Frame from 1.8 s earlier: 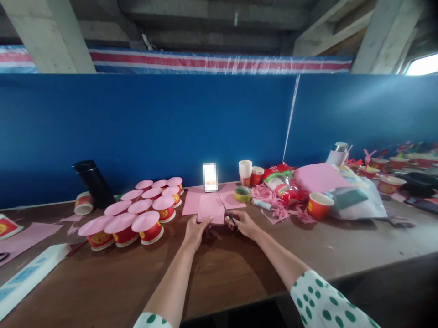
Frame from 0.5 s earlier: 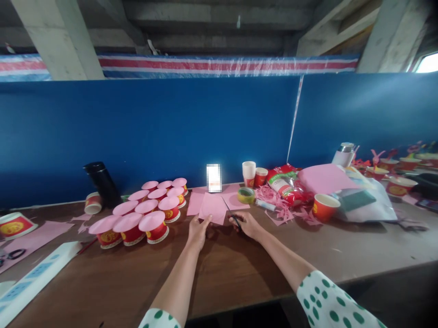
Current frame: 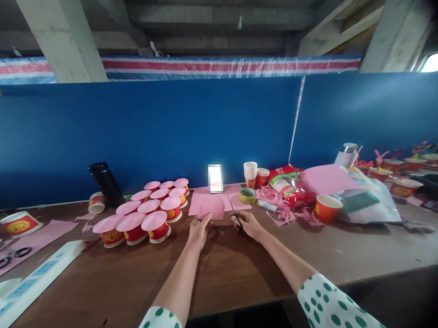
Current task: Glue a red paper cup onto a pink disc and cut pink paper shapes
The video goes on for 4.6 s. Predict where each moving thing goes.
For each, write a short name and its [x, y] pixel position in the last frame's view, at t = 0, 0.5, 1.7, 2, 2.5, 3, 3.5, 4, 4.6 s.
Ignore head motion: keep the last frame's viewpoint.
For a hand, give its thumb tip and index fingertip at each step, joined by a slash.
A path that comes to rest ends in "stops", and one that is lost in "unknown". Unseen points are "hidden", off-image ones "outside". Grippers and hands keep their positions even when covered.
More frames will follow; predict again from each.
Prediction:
black-handled scissors: [236, 217] [236, 217] [236, 215] [236, 216] [238, 208] stops
left hand: [211, 214]/[208, 213] [211, 214]/[207, 217] [216, 214]/[213, 218] [218, 210]/[215, 213] [216, 209]/[214, 211] [215, 208]/[214, 209] [216, 210]/[213, 211] [218, 208]/[217, 210] [218, 207]/[220, 207]
right hand: [232, 218]/[231, 217] [232, 217]/[231, 217] [232, 215]/[230, 215] [232, 215]/[230, 215] [235, 207]/[232, 209] [236, 206]/[235, 207] [235, 210]/[234, 210] [234, 206]/[232, 208] [235, 206]/[232, 209]

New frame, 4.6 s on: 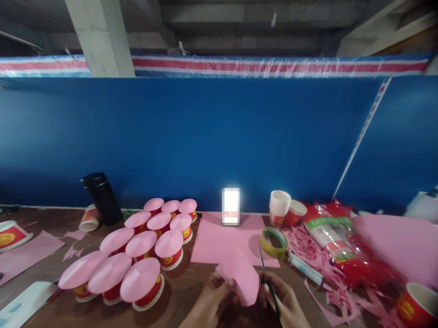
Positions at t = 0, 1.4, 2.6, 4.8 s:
small pink paper piece: [240, 277] [239, 278] [233, 271] [233, 270]
black-handled scissors: [267, 281] [266, 289] [264, 296] [270, 283]
left hand: [235, 280]/[238, 276] [236, 289]/[233, 285] [233, 280]/[228, 277] [234, 282]/[229, 271]
right hand: [264, 286]/[256, 281] [263, 300]/[257, 283] [261, 305]/[253, 286] [266, 294]/[274, 287]

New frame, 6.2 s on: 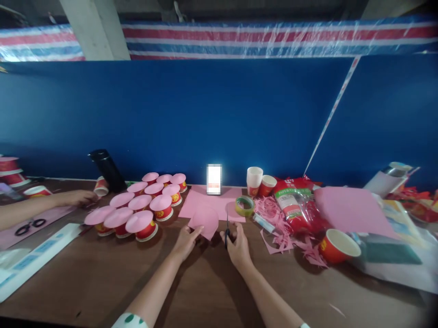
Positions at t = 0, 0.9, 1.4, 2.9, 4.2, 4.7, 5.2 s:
right hand: [224, 232]/[230, 223] [222, 234]/[227, 224] [221, 233]/[226, 223] [220, 231]/[228, 223] [216, 236]/[214, 233] [215, 236]/[214, 234] [215, 236]/[214, 230]

